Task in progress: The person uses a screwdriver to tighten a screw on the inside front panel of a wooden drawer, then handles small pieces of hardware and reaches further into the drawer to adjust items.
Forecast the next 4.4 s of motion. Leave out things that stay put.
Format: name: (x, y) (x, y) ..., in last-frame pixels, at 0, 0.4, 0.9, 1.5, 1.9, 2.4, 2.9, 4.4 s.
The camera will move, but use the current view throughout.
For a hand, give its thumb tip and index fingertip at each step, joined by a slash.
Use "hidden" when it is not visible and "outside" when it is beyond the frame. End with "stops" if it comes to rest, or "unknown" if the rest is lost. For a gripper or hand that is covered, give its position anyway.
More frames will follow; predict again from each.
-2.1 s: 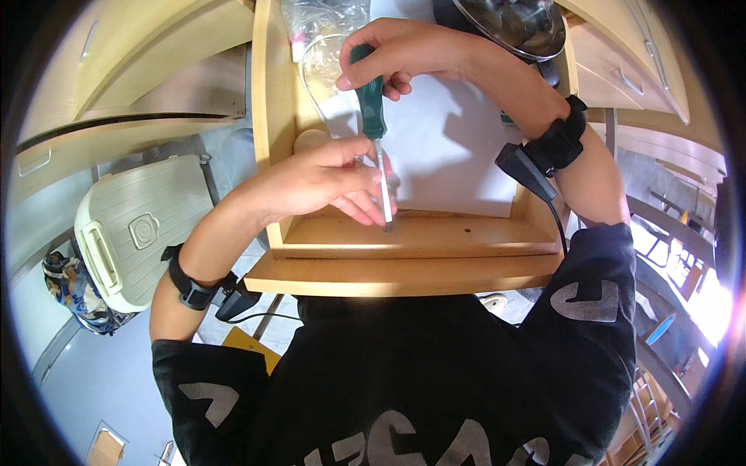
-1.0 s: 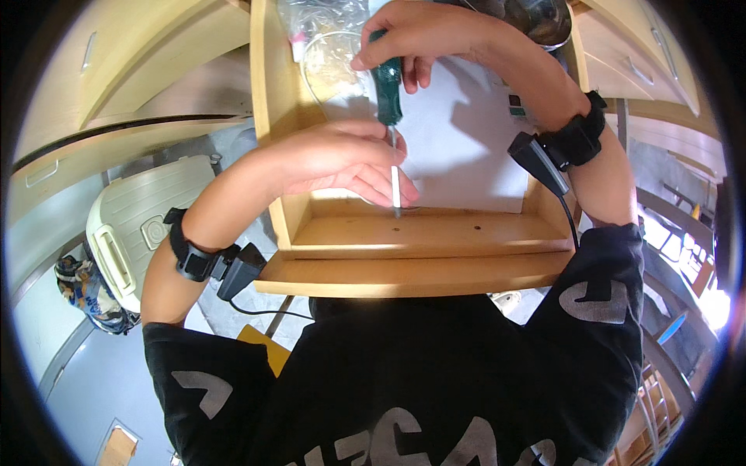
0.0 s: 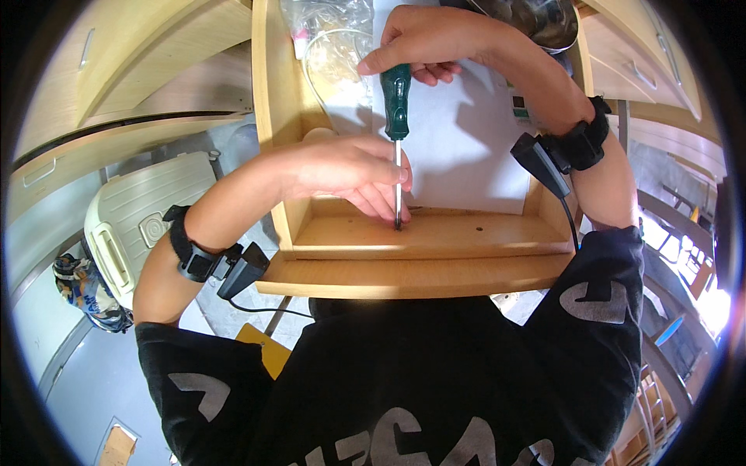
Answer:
green-handled screwdriver: (397, 128) (397, 129) (396, 129) (393, 131) (399, 131) (398, 131) (386, 131) (381, 127)
left hand: (411, 171)/(405, 186) (412, 172)/(404, 188) (412, 168)/(404, 186) (410, 170)/(404, 187) (412, 171)/(405, 189) (413, 171)/(406, 188) (398, 112)/(405, 114) (398, 164)/(395, 151)
right hand: (366, 67)/(419, 78) (365, 74)/(400, 79) (375, 64)/(391, 74) (366, 64)/(363, 75) (366, 59)/(403, 63) (389, 69)/(370, 68) (356, 64)/(334, 73) (348, 55)/(354, 70)

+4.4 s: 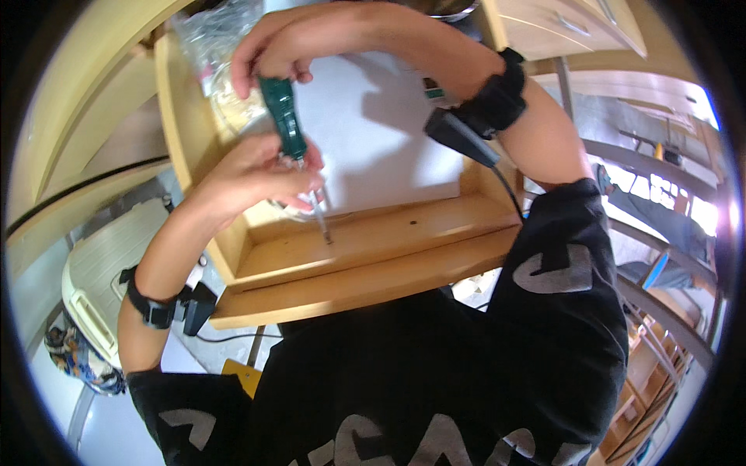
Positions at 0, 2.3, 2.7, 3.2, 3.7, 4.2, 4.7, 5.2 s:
green-handled screwdriver: (294, 146) (315, 132) (272, 136) (301, 124) (374, 131) (348, 134) (351, 138) (346, 142)
left hand: (316, 177)/(315, 164) (348, 221)/(349, 206) (342, 230)/(342, 221) (335, 230)/(335, 231) (323, 243)/(322, 239) (326, 242)/(323, 237) (325, 240)/(321, 238) (332, 240)/(328, 234)
right hand: (246, 85)/(259, 96) (289, 93)/(285, 82) (280, 97)/(273, 91) (239, 76)/(261, 80) (289, 94)/(320, 83) (292, 93)/(323, 83) (294, 87)/(327, 83) (292, 92)/(331, 86)

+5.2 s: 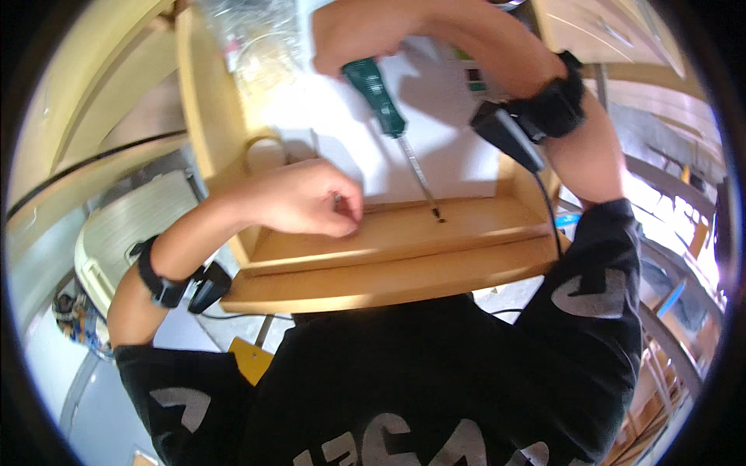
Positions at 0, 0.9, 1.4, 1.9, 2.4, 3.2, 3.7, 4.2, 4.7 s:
green-handled screwdriver: (393, 126) (423, 119) (401, 98) (412, 104) (413, 103) (411, 100) (415, 119) (427, 123) (447, 119)
left hand: (364, 226)/(361, 219) (428, 143)/(407, 158) (423, 113)/(411, 115) (431, 122)/(419, 121) (436, 125)/(421, 125) (431, 124)/(419, 123) (441, 114)/(418, 117) (446, 112)/(445, 98) (455, 109)/(452, 114)
right hand: (340, 66)/(382, 65) (366, 56)/(406, 53) (375, 55)/(403, 55) (397, 55)/(404, 62) (410, 36)/(400, 31) (394, 52)/(418, 56) (385, 57)/(413, 61) (388, 67)/(415, 65) (435, 81)/(440, 85)

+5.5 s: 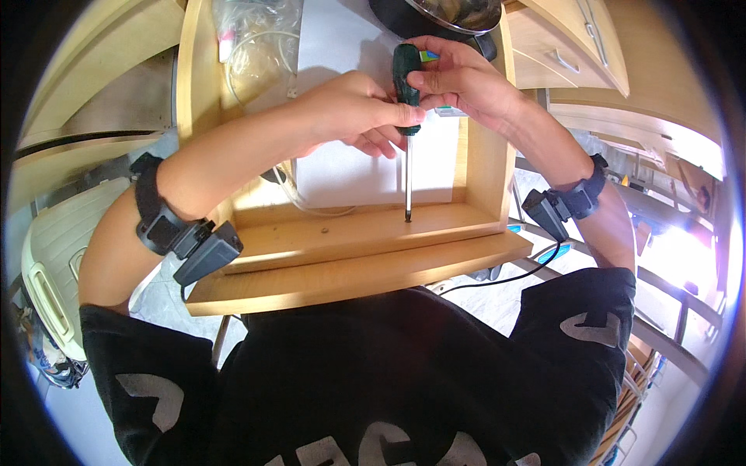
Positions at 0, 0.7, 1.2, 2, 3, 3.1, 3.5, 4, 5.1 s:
green-handled screwdriver: (408, 123) (405, 114) (408, 117) (413, 115) (416, 121) (409, 123) (397, 118) outside hidden
wooden drawer: (350, 163) (350, 163) (350, 163) (350, 163) (350, 163) (350, 163) (350, 163) (350, 163) (352, 129)
left hand: (426, 119)/(404, 126) (440, 127)/(419, 126) (428, 115)/(424, 112) (435, 128)/(420, 128) (450, 131)/(425, 133) (446, 131)/(418, 138) (443, 122)/(418, 134) outside (330, 280)/(337, 266)
right hand: (412, 73)/(401, 53) (397, 54)/(388, 49) (436, 61)/(415, 42) outside/(559, 448) unknown

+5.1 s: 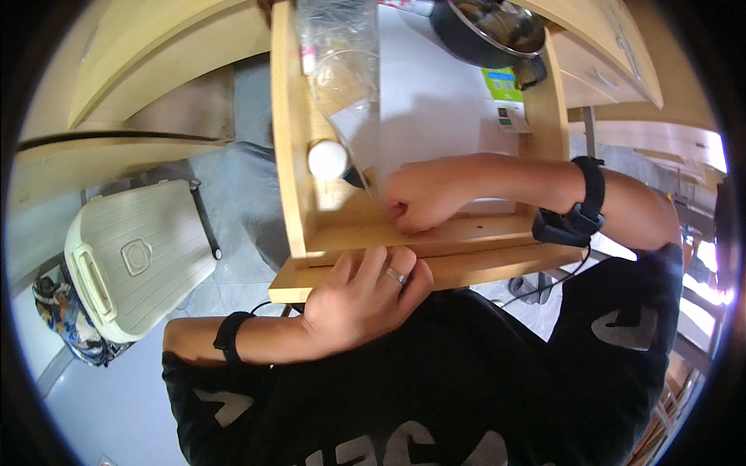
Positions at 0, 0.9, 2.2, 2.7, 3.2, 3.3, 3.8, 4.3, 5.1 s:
wooden drawer: (420, 142) (417, 94) (409, 101) stops
left hand: (397, 279)/(406, 265) (399, 199)/(388, 158) (456, 164)/(455, 161) (454, 165)/(448, 163) (446, 158)/(438, 155) (448, 158)/(439, 156) (448, 158)/(441, 156) (444, 156)/(446, 155) (453, 175)/(451, 177)
right hand: (411, 226)/(416, 222) (483, 198)/(478, 163) (456, 204)/(445, 219) (446, 205)/(431, 217) stops

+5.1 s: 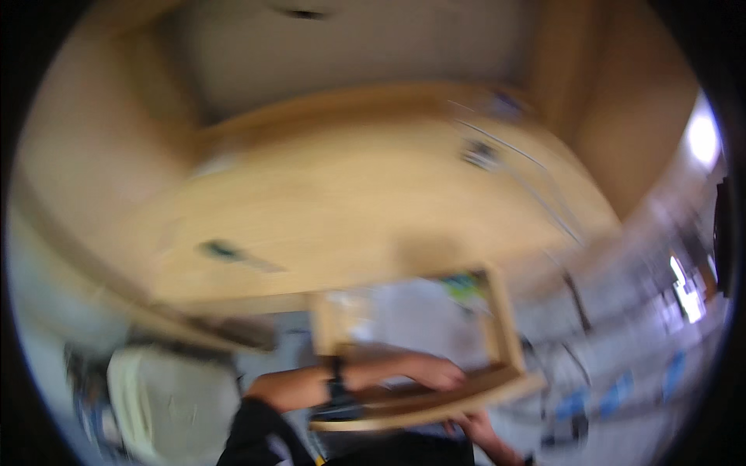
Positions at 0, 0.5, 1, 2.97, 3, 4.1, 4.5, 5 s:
left hand: (452, 389)/(453, 390) (453, 368)/(458, 366) (453, 374)/(459, 372) (458, 384)/(460, 383) (458, 385)/(460, 384) (458, 385)/(453, 386) (459, 383)/(451, 387) (454, 385)/(457, 384)
right hand: (448, 408)/(441, 417) (410, 351)/(406, 355) (413, 356)/(410, 356) (460, 418)/(456, 419) stops

